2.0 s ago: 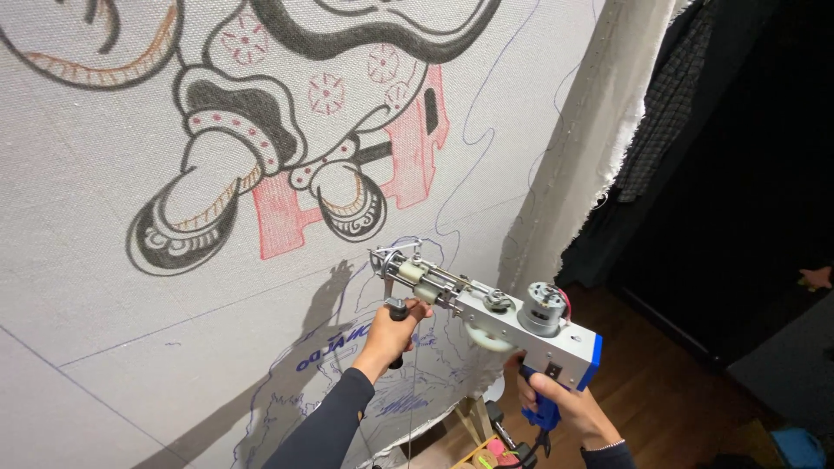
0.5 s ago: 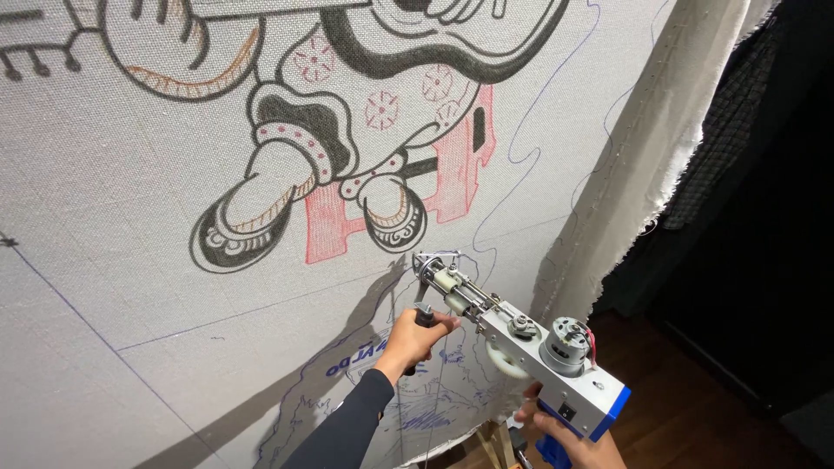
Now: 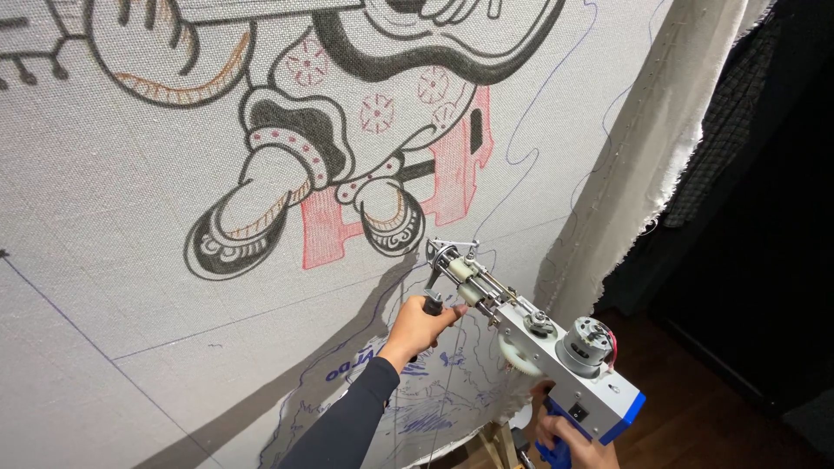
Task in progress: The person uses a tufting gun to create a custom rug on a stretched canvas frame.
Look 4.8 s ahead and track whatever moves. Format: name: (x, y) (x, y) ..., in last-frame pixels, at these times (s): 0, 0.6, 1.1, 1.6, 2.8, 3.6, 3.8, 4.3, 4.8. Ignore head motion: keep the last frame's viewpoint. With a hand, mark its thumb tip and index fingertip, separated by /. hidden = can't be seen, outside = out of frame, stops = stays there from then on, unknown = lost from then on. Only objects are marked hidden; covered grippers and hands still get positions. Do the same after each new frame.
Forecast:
silver and blue tufting gun: (545, 352) (543, 350) (542, 350) (542, 350) (499, 334) (492, 329) (493, 334) (496, 330) (492, 325)
left hand: (465, 310)/(447, 328) (463, 309)/(444, 330) (462, 310)/(442, 329) (461, 311)/(442, 331) (435, 292)/(406, 306) (412, 280)/(401, 293) stops
right hand: (548, 420)/(540, 395) (546, 423)/(536, 397) (546, 426)/(538, 401) (545, 422)/(537, 400) (495, 406)/(486, 379) (481, 399)/(477, 382) (482, 403)/(479, 389) (484, 401)/(479, 382) (481, 393)/(478, 380)

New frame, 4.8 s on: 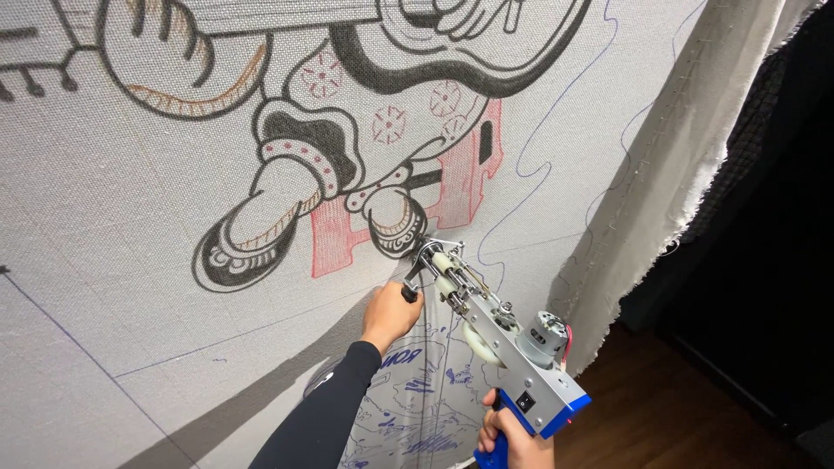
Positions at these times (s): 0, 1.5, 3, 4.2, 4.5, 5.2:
left hand: (420, 294)/(410, 306) (423, 291)/(412, 301) (425, 285)/(413, 297) (428, 280)/(418, 294) stops
right hand: (493, 415)/(489, 401) (493, 414)/(491, 397) (498, 408)/(495, 394) (498, 405)/(498, 393) (501, 407)/(501, 393) (501, 408)/(513, 383)

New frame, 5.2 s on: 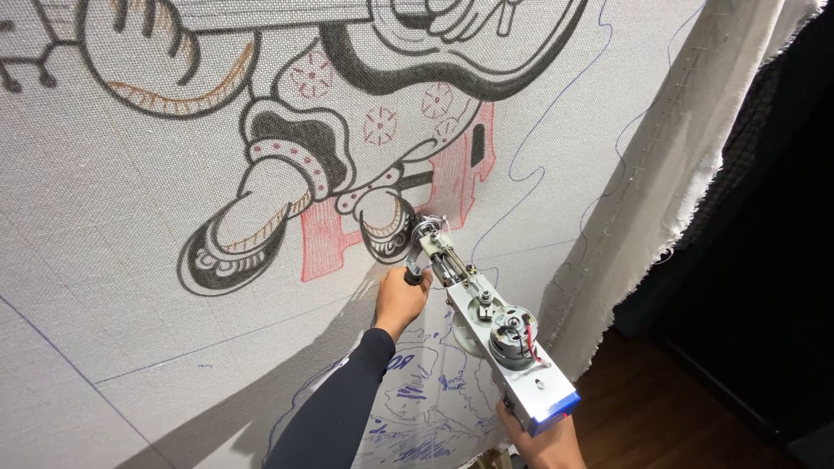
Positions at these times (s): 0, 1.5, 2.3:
left hand: (430, 274)/(419, 288) (432, 268)/(422, 284) (410, 260)/(419, 268)
right hand: (501, 406)/(513, 381) (501, 400)/(504, 376) (504, 396)/(501, 352)

